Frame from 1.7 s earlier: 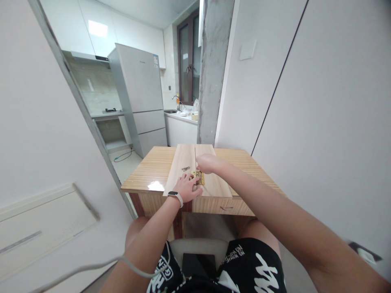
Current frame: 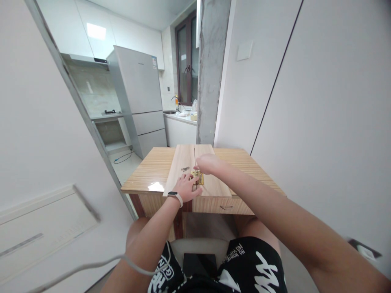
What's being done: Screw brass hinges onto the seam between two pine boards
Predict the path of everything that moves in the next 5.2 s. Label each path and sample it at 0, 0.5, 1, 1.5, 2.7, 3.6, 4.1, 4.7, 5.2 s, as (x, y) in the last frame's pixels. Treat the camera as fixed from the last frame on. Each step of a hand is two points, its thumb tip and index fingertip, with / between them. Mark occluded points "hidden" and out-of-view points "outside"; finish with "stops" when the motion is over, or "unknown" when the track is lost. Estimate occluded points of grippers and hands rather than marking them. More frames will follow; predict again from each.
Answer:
right hand: (194, 170)/(201, 167) (198, 172)/(200, 170) (200, 172)/(202, 169) (200, 176)/(197, 172) unknown

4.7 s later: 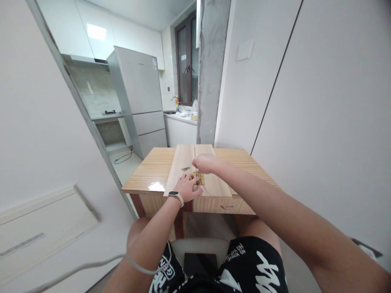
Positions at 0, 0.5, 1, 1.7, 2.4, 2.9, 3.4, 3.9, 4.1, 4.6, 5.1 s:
right hand: (201, 174)/(198, 170) (200, 170)/(200, 167) (197, 171)/(201, 167) (193, 171)/(199, 166) (200, 173)/(199, 168) unknown

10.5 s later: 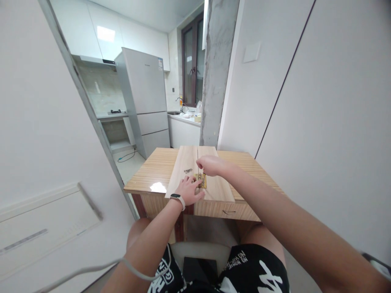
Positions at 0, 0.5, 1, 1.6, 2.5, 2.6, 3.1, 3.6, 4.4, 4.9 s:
yellow and black screwdriver: (202, 171) hidden hidden (204, 173) (205, 172) (205, 172) (206, 172) (227, 172) (219, 182) (212, 184)
pale pine board: (214, 182) (214, 182) (214, 182) (214, 182) (214, 182) (214, 182) (214, 182) (214, 182) (214, 182) (211, 169)
left hand: (205, 193)/(203, 182) (205, 193)/(203, 182) (205, 193)/(204, 182) (205, 193)/(203, 182) (205, 193)/(204, 182) (205, 192)/(204, 182) (205, 184)/(205, 186) (191, 174)/(193, 173) (180, 180)/(178, 176) (178, 183)/(176, 178)
right hand: (204, 173)/(202, 170) (201, 169)/(204, 167) (198, 172)/(203, 168) (202, 174)/(202, 167) (200, 168)/(206, 168) (204, 170)/(206, 168) (209, 172)/(205, 173) (228, 174)/(226, 175) (218, 184)/(220, 187) (224, 185)/(224, 179)

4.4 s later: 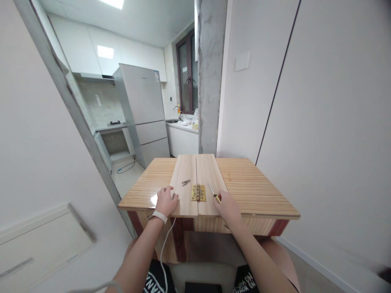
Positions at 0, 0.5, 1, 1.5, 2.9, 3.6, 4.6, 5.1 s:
yellow and black screwdriver: (216, 197) (208, 200) (208, 200) (182, 197) (166, 196) stops
brass hinge: (199, 193) (199, 193) (199, 193) (169, 190) (155, 190) stops
pale pine board: (185, 181) (182, 182) (177, 182) (159, 179) (147, 179) stops
pale pine board: (210, 180) (209, 181) (204, 181) (185, 179) (172, 179) stops
small pile of screws: (186, 182) (186, 182) (186, 182) (161, 181) (149, 180) stops
left hand: (176, 195)/(174, 190) (174, 198)/(171, 193) (167, 196)/(166, 191) (148, 193)/(147, 189) (204, 194)/(203, 193) (205, 198)/(205, 195) (202, 196)/(202, 192) (144, 182)/(142, 180)
right hand: (216, 197)/(219, 201) (223, 198)/(223, 191) (216, 198)/(216, 192) (193, 197)/(194, 192) (220, 192)/(222, 194) (229, 191)/(226, 191) (264, 193)/(266, 186) (181, 192)/(183, 190)

